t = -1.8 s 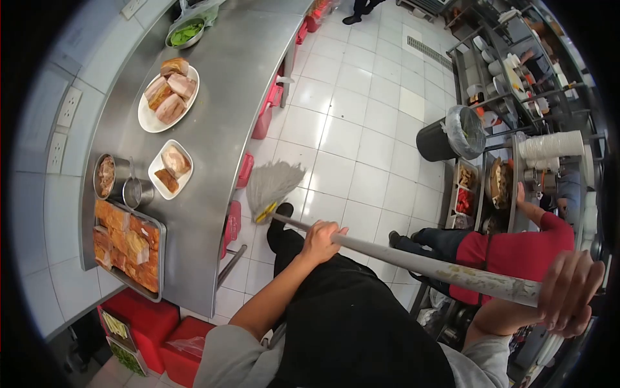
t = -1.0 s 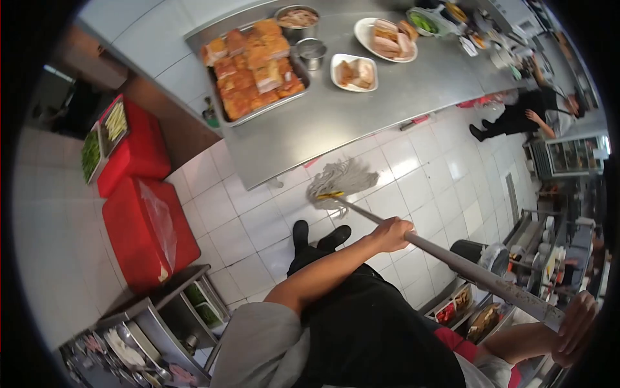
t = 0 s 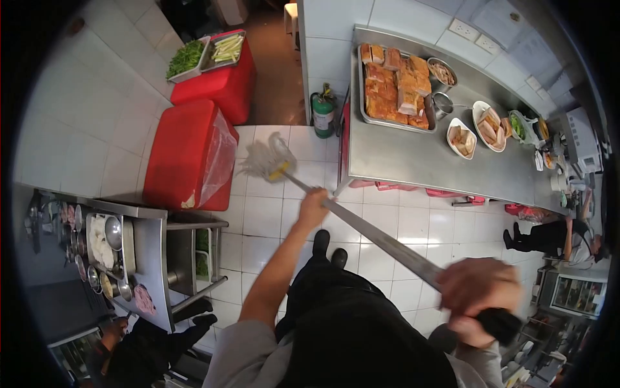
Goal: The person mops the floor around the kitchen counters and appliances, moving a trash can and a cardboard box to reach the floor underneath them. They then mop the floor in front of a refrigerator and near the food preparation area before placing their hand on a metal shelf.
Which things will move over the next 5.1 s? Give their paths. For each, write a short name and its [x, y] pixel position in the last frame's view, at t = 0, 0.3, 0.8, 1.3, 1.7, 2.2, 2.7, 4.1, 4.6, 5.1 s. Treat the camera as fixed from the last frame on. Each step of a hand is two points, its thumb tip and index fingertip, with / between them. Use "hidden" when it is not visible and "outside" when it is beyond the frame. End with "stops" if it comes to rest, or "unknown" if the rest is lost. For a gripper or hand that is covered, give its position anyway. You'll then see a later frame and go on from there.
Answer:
string mop with grey handle: [337, 209] [361, 251] [273, 151] [261, 208] [270, 348] [264, 382] [292, 370] outside [222, 381] [200, 311]
left hand: [334, 198]/[324, 200] [362, 231]/[349, 237] [291, 156]/[292, 148] [273, 200]/[284, 189] [282, 315]/[286, 312] [275, 344]/[278, 343] [302, 335]/[307, 336] [262, 381]/[267, 381] [247, 353]/[241, 345] [210, 270]/[223, 260]
right hand: [448, 315]/[467, 313] outside/[522, 385] [253, 227]/[265, 236] [223, 320]/[228, 328] outside unknown

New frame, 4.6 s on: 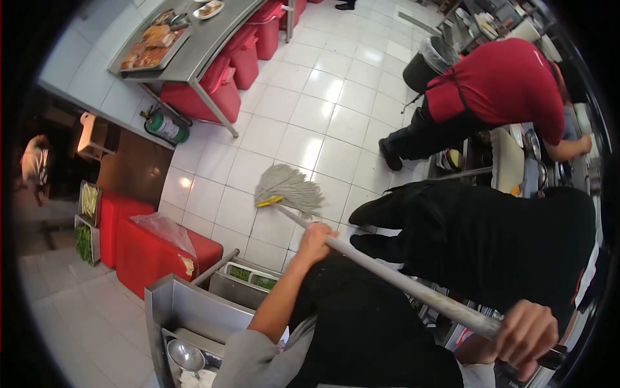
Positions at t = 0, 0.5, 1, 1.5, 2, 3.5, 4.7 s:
string mop with grey handle: [341, 246] [264, 267] [419, 336] outside outside outside [401, 372]
left hand: [337, 231]/[326, 237] [244, 257]/[236, 238] [381, 315]/[380, 304] [427, 345]/[445, 324] [437, 271]/[449, 262] outside [391, 327]/[393, 325]
right hand: [516, 377]/[528, 356] [341, 327]/[346, 318] outside/[499, 382] unknown

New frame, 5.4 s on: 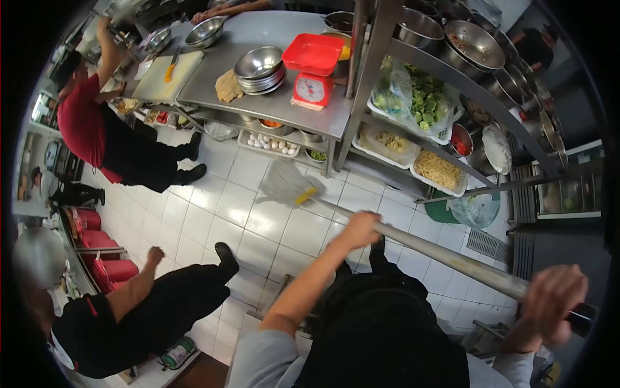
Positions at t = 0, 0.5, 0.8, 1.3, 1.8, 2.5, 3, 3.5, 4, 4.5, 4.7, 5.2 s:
string mop with grey handle: [389, 231] [326, 207] [299, 187] [448, 227] [520, 265] [494, 279] [422, 299] [515, 282] [522, 299] [488, 297] [525, 287] [568, 259]
left hand: [387, 226]/[374, 227] [321, 195]/[316, 199] [295, 188]/[284, 168] [403, 221]/[402, 207] [489, 260]/[490, 256] [462, 256]/[456, 259] [373, 279]/[364, 274] [473, 269]/[470, 268] [486, 277]/[482, 283] [440, 278]/[434, 276] [482, 269]/[479, 268] [541, 251]/[538, 251]
right hand: [556, 324]/[554, 322] [445, 297]/[451, 295] [332, 222]/[337, 217] [549, 285]/[551, 278] unknown

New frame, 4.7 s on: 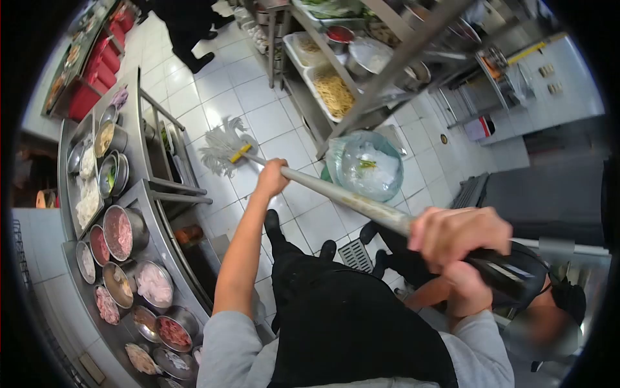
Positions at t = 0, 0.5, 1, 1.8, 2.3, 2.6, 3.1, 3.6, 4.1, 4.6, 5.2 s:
string mop with grey handle: [297, 177] [451, 284] [360, 238] [414, 303] [377, 302] [399, 266] [476, 217] [492, 196] [507, 236] [511, 189] [486, 121]
left hand: [289, 173]/[286, 168] [409, 274]/[405, 271] [332, 206]/[326, 209] [379, 273]/[372, 281] [352, 299]/[349, 301] [361, 250]/[357, 254] [441, 215]/[437, 218] [470, 189]/[469, 185] [477, 244]/[474, 242] [481, 196]/[483, 197] [473, 122]/[471, 120]

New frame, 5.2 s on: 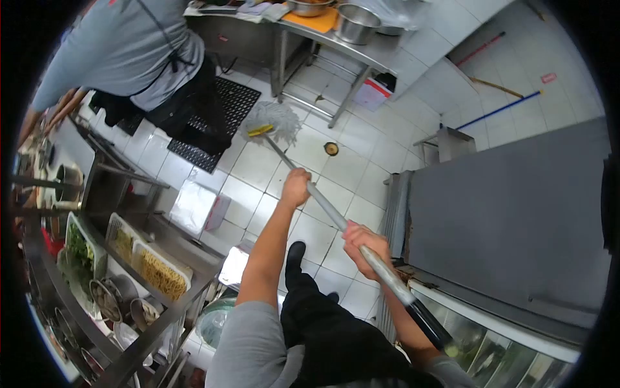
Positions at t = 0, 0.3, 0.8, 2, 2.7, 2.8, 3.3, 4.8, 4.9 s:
string mop with grey handle: [320, 198] [330, 233] [382, 238] [452, 219] [453, 123] [453, 118] [453, 121] [351, 373] [355, 374]
left hand: [313, 182]/[309, 180] [327, 218]/[317, 223] [365, 222]/[357, 224] [425, 215]/[423, 213] [438, 141]/[450, 134] [438, 137]/[446, 132] [440, 134]/[446, 132] [329, 365]/[335, 359] [330, 364]/[336, 357]
right hand: [345, 244]/[353, 247] [397, 276]/[406, 279] [450, 282]/[457, 292] [505, 237]/[501, 249] [453, 123]/[455, 125] [455, 115]/[456, 117] [458, 117]/[459, 119] outside outside

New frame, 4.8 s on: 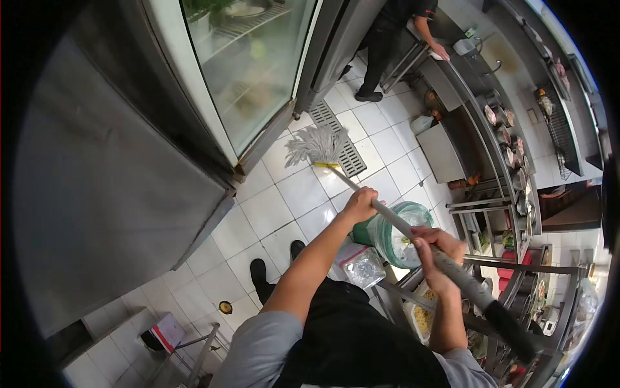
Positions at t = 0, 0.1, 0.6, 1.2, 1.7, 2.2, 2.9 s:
string mop with grey handle: [384, 210] [386, 218] [337, 279] [355, 230] [246, 291] [149, 347] hidden
left hand: [382, 203]/[372, 200] [382, 209]/[371, 209] [323, 273]/[317, 275] [355, 216]/[353, 214] [266, 262]/[263, 264] [154, 316]/[152, 318] unknown
right hand: [415, 238]/[420, 241] [434, 240]/[435, 244] [425, 282]/[429, 284] [400, 305]/[416, 292] [268, 367]/[293, 351] outside unknown

